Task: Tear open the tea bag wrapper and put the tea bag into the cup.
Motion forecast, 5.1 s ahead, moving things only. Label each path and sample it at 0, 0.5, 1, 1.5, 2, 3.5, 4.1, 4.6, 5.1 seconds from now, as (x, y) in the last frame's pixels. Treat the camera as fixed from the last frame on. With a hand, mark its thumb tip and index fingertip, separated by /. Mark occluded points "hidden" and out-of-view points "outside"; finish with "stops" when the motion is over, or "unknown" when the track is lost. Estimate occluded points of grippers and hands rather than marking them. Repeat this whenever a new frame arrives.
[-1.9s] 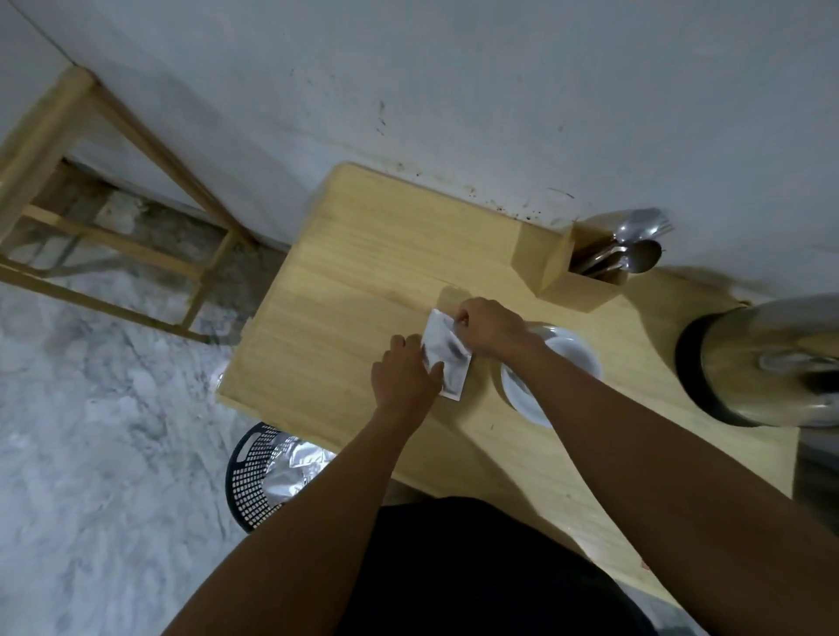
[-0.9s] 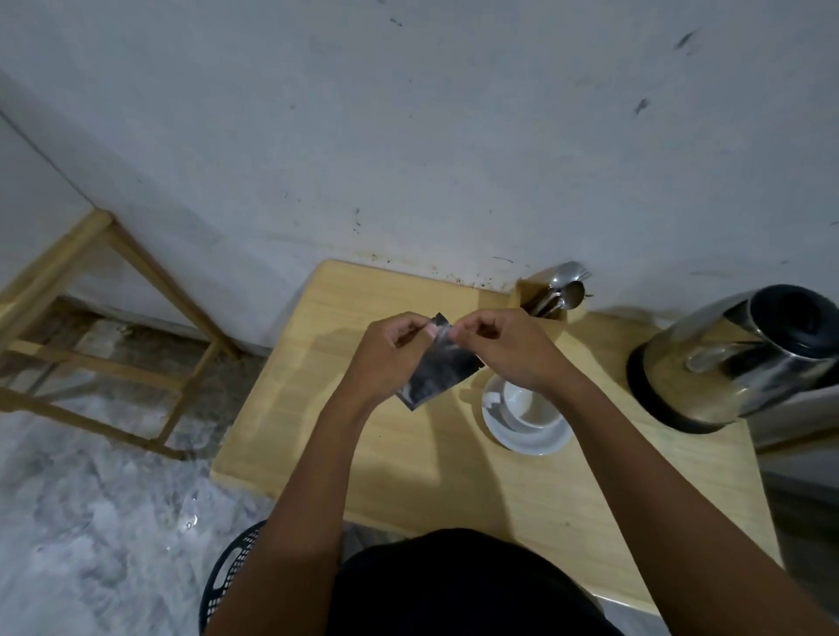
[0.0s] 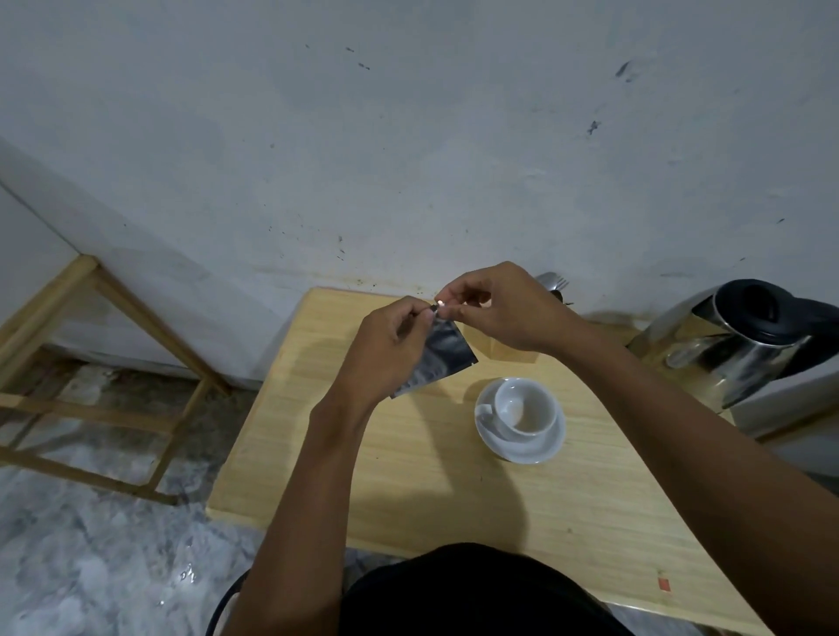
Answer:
silver foil tea wrapper: (437, 354) (443, 336) (440, 340) (438, 347) (448, 342) (397, 334) (391, 370) (452, 367) (535, 410)
narrow foil wrapper strip: hidden hidden hidden hidden hidden (498, 350) (427, 413) stops
left hand: (429, 308)/(440, 323) (433, 292)/(444, 303) (433, 286)/(446, 298) (432, 295)/(451, 306) (437, 285)/(454, 292) (380, 294)/(397, 298) (379, 333)/(389, 335) (447, 346)/(446, 371) (528, 393)/(509, 420)
right hand: (440, 310)/(435, 300) (442, 292)/(443, 296) (447, 291)/(447, 295) (456, 302)/(456, 308) (449, 298)/(455, 300) (508, 327)/(506, 325) (438, 363)/(433, 365) (472, 377)/(467, 388) (548, 472)/(564, 419)

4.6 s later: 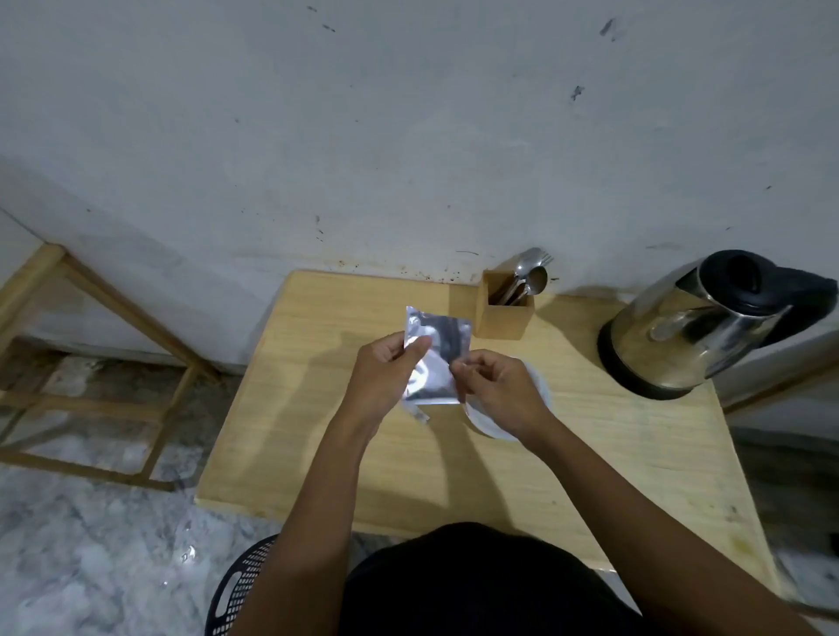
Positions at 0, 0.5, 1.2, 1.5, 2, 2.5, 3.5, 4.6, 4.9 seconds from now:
silver foil tea wrapper: (435, 357) (519, 397) (527, 386) (527, 373) (522, 361) stops
left hand: (429, 336)/(429, 361) (513, 381)/(495, 408) (494, 377)/(500, 360) (496, 378)/(497, 373) (489, 368)/(494, 368) (494, 369)/(499, 366) (505, 362)/(504, 369) (512, 363)/(509, 370) (517, 360)/(516, 370)
right hand: (456, 366)/(452, 377) (534, 458)/(549, 405) (568, 390)/(558, 383) (559, 366)/(550, 360) (560, 350)/(554, 349) (556, 349)/(552, 352) (550, 350)/(544, 341) (554, 347)/(552, 347) (551, 352)/(549, 355)

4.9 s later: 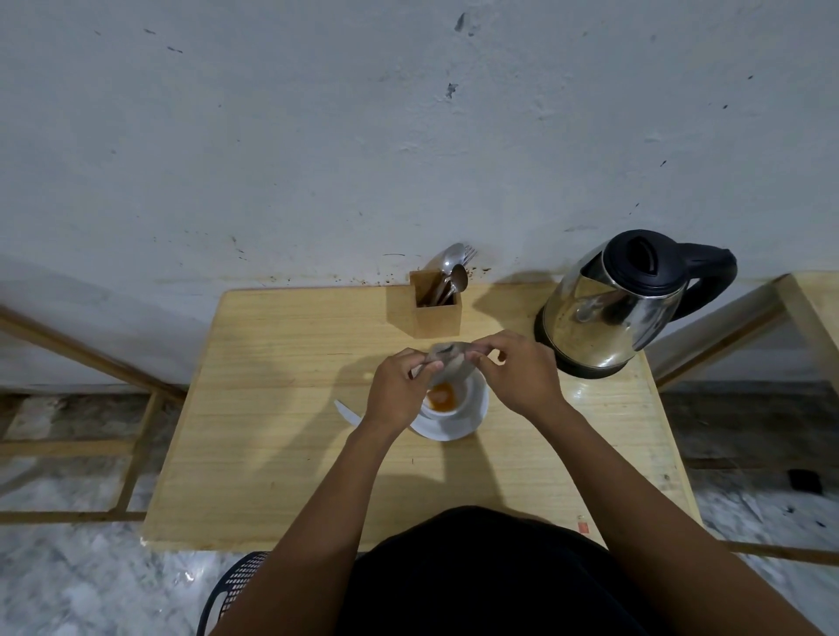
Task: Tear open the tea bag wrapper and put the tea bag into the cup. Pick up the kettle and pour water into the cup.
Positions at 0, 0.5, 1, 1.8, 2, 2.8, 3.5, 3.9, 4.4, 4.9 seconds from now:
silver foil tea wrapper: (447, 363) (446, 369) (440, 366) (357, 380) (358, 387) stops
left hand: (437, 363)/(439, 372) (433, 367)/(431, 381) (415, 359)/(416, 352) (353, 385)/(349, 401) (359, 394)/(348, 396) (414, 387)/(413, 384) (412, 390)/(417, 402) stops
right hand: (468, 351)/(467, 354) (463, 356)/(460, 359) (462, 368)/(461, 369) (426, 404)/(450, 351) (423, 408)/(447, 352) (533, 348)/(526, 347) (680, 257)/(682, 244) (676, 225)/(673, 259) (680, 247)/(714, 275) (677, 253)/(727, 282)

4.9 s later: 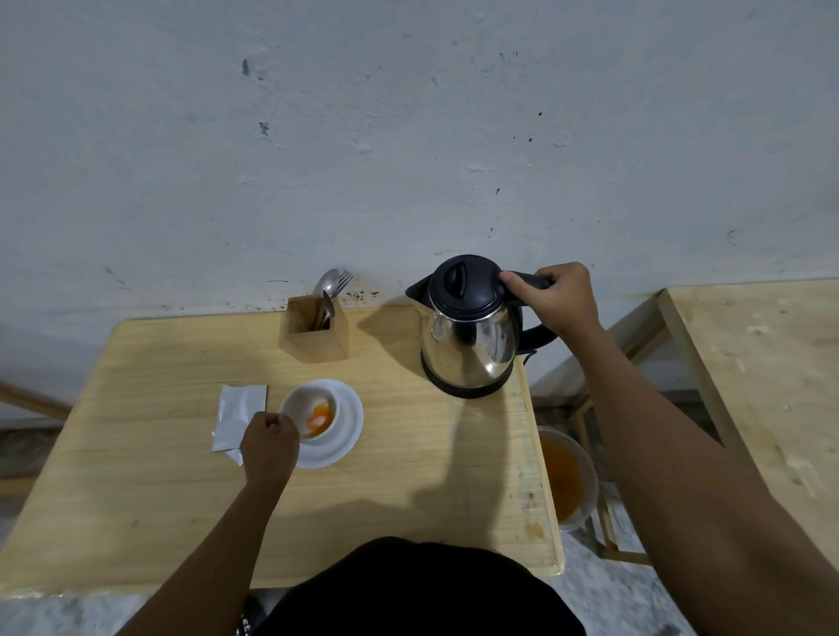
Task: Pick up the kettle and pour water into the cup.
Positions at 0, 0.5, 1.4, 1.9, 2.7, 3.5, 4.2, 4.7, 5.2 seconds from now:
steel electric kettle with black handle: (468, 324) (443, 330) (395, 387) (400, 386) (408, 383) (409, 387) (409, 385) (409, 376) (453, 322)
right hand: (502, 276)/(551, 303) (444, 272)/(516, 288) (315, 338)/(378, 326) (302, 352)/(361, 327) (312, 347)/(368, 319) (312, 352)/(369, 324) (320, 347)/(383, 328) (388, 326)/(458, 329) (500, 265)/(526, 309)

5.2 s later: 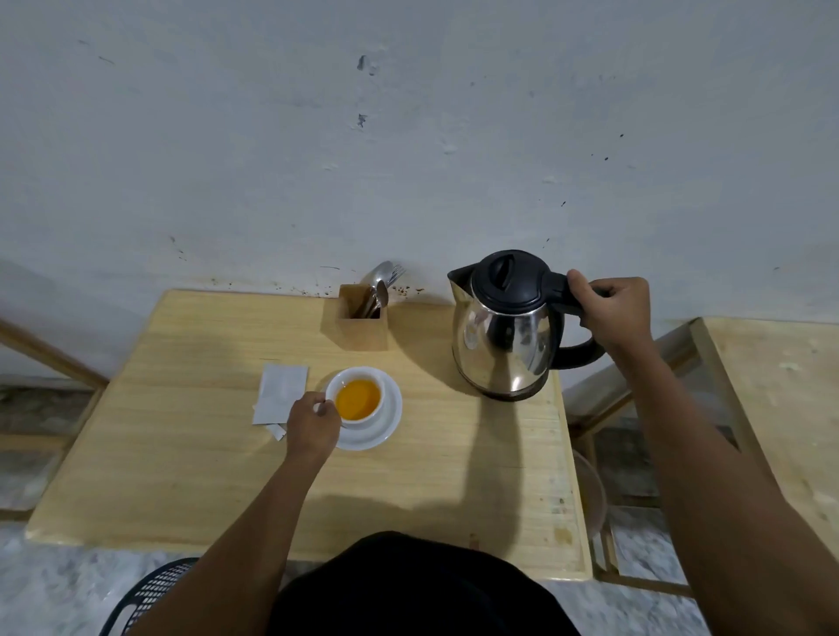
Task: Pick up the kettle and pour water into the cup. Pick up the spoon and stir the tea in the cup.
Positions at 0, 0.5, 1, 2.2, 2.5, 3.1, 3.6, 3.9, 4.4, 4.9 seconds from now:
steel electric kettle with black handle: (505, 324) (519, 321) (518, 326) (524, 328) stops
metal spoon: (377, 302) (377, 302) (377, 302) (377, 302) (381, 299) (384, 286) (394, 380) (402, 392) (400, 390) (382, 411)
right hand: (570, 272)/(585, 317) (585, 270)/(595, 310) (588, 268)/(604, 311) (375, 311)/(385, 309) (381, 299)/(385, 303) (396, 272)/(392, 277) (395, 381)/(381, 387) (398, 402)/(383, 390) (402, 400)/(389, 397) (404, 420)/(400, 422)

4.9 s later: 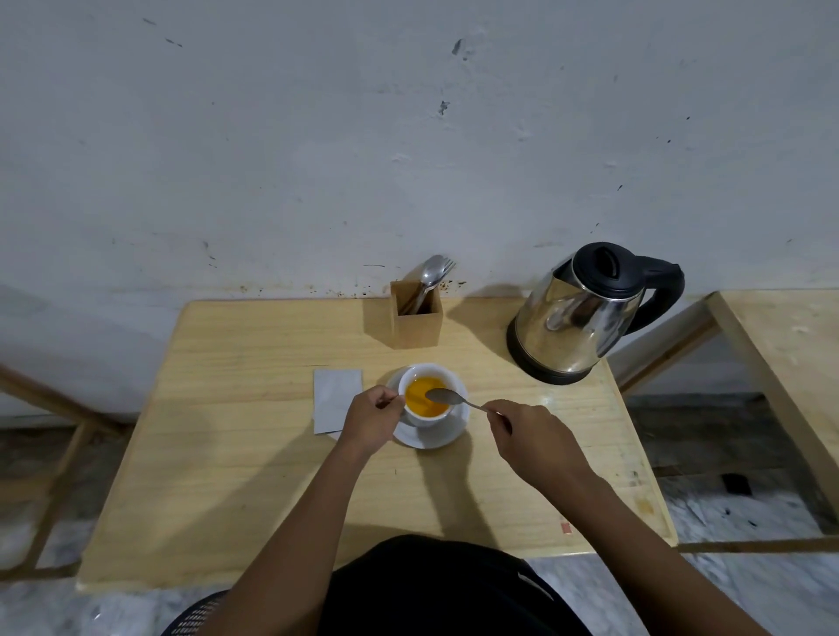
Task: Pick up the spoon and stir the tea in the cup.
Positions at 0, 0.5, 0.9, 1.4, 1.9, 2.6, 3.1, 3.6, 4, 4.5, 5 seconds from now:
metal spoon: (469, 404) (442, 384) (440, 400) (442, 386) (437, 377) (442, 397) (464, 382) (474, 398) (471, 401) stops
right hand: (495, 410)/(487, 413) (462, 377)/(459, 383) (456, 383)/(458, 380) (457, 371)/(458, 371) (449, 365)/(450, 362) (452, 378)/(453, 374) (480, 386)/(472, 381) (494, 413)/(485, 396) (490, 419)/(482, 402) (486, 419)/(479, 403) (483, 416)/(474, 406)

